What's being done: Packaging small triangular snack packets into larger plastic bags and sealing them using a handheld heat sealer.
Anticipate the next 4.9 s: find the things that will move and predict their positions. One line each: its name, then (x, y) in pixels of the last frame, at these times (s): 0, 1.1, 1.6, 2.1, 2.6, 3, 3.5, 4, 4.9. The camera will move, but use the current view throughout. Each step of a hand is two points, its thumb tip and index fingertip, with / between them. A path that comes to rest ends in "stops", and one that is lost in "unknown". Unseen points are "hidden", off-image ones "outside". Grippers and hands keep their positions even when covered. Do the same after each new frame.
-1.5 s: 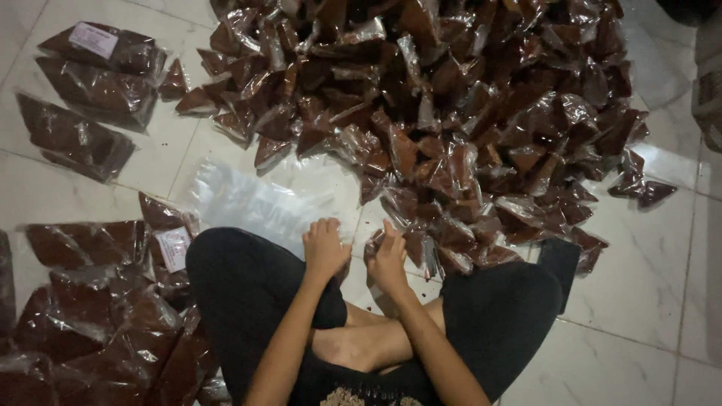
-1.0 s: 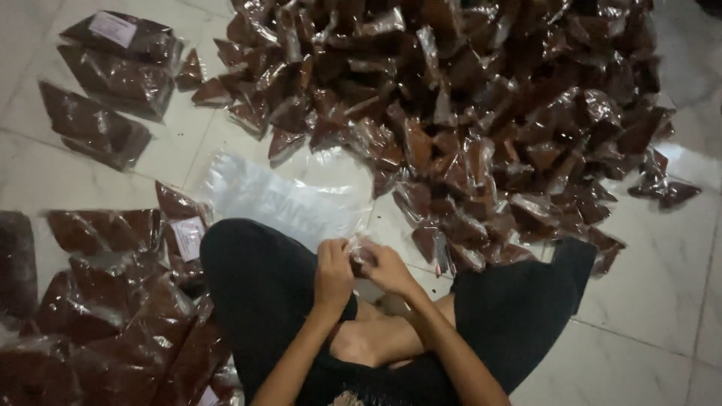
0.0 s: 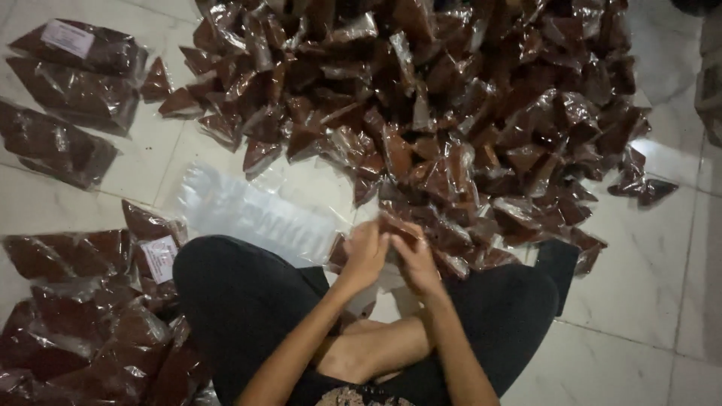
large clear plastic bag: (276, 226) (287, 222) (300, 222) (304, 218) (312, 221) (321, 225) (305, 221) (315, 224) (310, 221)
brown triangular snack packet: (340, 250) (309, 229) (301, 215) (299, 211) (300, 205) (307, 214) (290, 210) (296, 210) (280, 198)
brown triangular snack packet: (399, 229) (332, 242) (318, 227) (321, 222) (319, 220) (329, 222) (311, 219) (319, 220) (302, 207)
brown triangular snack packet: hidden hidden hidden (378, 164) (356, 280) (349, 241) (340, 238) (331, 234) (316, 222)
brown triangular snack packet: hidden hidden hidden hidden hidden hidden (428, 181) (393, 217) (340, 239)
left hand: (386, 237)/(379, 220) (330, 253)/(328, 227) (329, 264)/(334, 246) (337, 256)/(340, 227) (332, 263)/(335, 260) (360, 268)/(355, 264) (364, 209)/(359, 194) (383, 258)/(369, 253) (344, 254)/(335, 228)
right hand: (393, 240)/(401, 226) (350, 257)/(344, 246) (380, 234)/(390, 225) (375, 190)/(385, 167) (358, 290)/(353, 259) (359, 251)/(358, 243) (416, 206)/(424, 176) (368, 231)/(395, 212) (360, 250)/(358, 243)

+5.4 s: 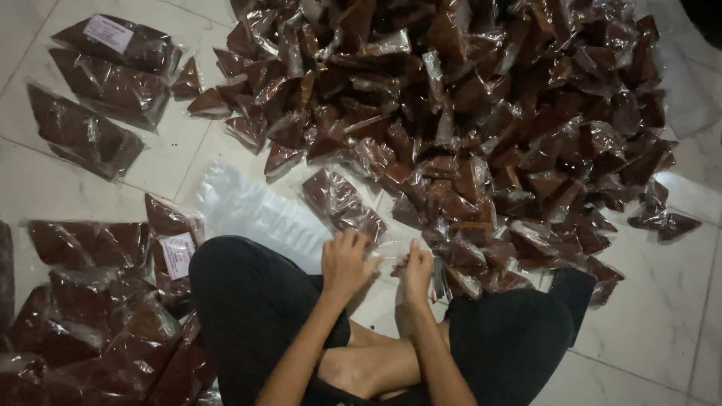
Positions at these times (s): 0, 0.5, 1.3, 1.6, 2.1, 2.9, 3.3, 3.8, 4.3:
large clear plastic bag: (347, 212) (349, 222) (342, 224) (336, 229) (346, 230) (333, 222) (326, 211) stops
white paper label: hidden hidden hidden (489, 269) (390, 265) (345, 224) stops
brown triangular snack packet: hidden hidden hidden hidden hidden hidden (416, 252) (415, 267) (398, 266)
left hand: (377, 256)/(366, 239) (383, 247)/(376, 221) (380, 245)/(372, 221) (377, 246)/(366, 222) (341, 218)/(336, 195) (354, 224)/(332, 191) (370, 214)/(358, 189) (390, 199)/(380, 183) (386, 266)/(399, 258)
right hand: (403, 244)/(404, 251) (515, 264)/(532, 259) (496, 256)/(496, 235) (506, 260)/(506, 250) (406, 278)/(408, 269) (358, 245)/(361, 251) (408, 257)/(421, 242) (417, 262)/(416, 247) (420, 239)/(390, 240)

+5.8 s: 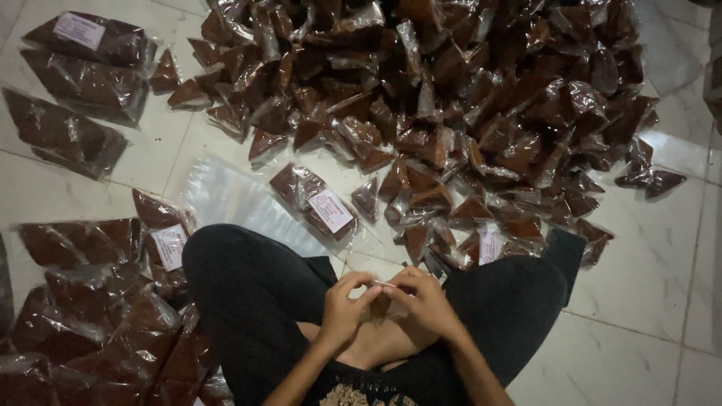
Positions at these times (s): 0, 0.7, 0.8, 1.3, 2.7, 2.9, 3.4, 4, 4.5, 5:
large clear plastic bag: (316, 204) (316, 204) (316, 204) (316, 204) (317, 210) (314, 208) (328, 213) (340, 221) (347, 235) (356, 244)
small handheld sealer with pink tip: hidden (405, 249) (398, 251) hidden (435, 239) stops
white paper label: (329, 210) (329, 210) (329, 210) (329, 210) (329, 214) (327, 213) (340, 216) (346, 215) (354, 228) (357, 241)
brown triangular snack packet: (379, 302) (382, 293) (382, 292) (372, 280) (344, 234) hidden hidden hidden hidden hidden
brown triangular snack packet: hidden (386, 245) (386, 245) (386, 245) (395, 231) (388, 252) (372, 240) (370, 254) hidden hidden
left hand: (377, 292)/(373, 276) (379, 277)/(375, 276) (381, 278)/(376, 276) (363, 260)/(361, 255) (358, 252)/(359, 243) (352, 255)/(352, 249) (376, 257)/(372, 257) (401, 280)/(398, 276) (374, 242)/(362, 227) (406, 295)/(400, 258)
right hand: (391, 286)/(391, 292) (419, 221)/(405, 229) (420, 225)/(405, 236) (426, 229)/(439, 233) (385, 262)/(395, 222) (381, 275)/(390, 239) (376, 247)/(378, 244) (385, 258)/(381, 252) (403, 232)/(397, 238) (422, 235)/(404, 242)

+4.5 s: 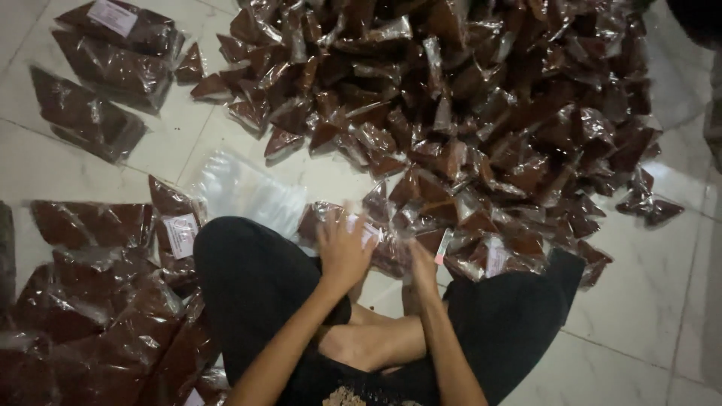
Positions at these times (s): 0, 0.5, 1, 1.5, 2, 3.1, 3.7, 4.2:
large clear plastic bag: (355, 237) (365, 246) (409, 272) (417, 276) (409, 297) (415, 294) (401, 266) (397, 271)
small handheld sealer with pink tip: (442, 246) (442, 246) (442, 246) (442, 246) (442, 246) (449, 248) (437, 242) (434, 276)
left hand: (382, 245)/(371, 230) (411, 299)/(407, 262) (406, 286)/(412, 254) (406, 273)/(403, 274) (407, 302)/(410, 286) (422, 313)/(423, 297) (418, 281)/(414, 279) (409, 277)/(403, 266)
right hand: (410, 238)/(403, 243) (429, 241)/(410, 247) (454, 280)/(473, 252) (457, 272)/(453, 279) (419, 298)/(424, 287) (437, 250)/(435, 262) (437, 218)/(430, 220) (423, 255)/(415, 264)

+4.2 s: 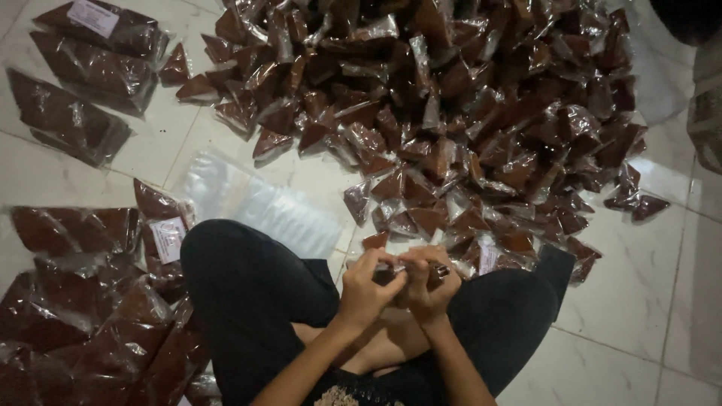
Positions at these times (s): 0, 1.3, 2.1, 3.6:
brown triangular snack packet: hidden hidden (398, 212) (366, 252)
large clear plastic bag: (262, 203) (262, 203) (257, 203) (281, 206)
left hand: (401, 273)/(396, 262) (287, 233)/(281, 231) (335, 219)/(318, 219) (352, 250)/(348, 251)
right hand: (416, 250)/(408, 259) (360, 210)/(373, 204) (381, 210)/(394, 182) (370, 247)/(368, 242)

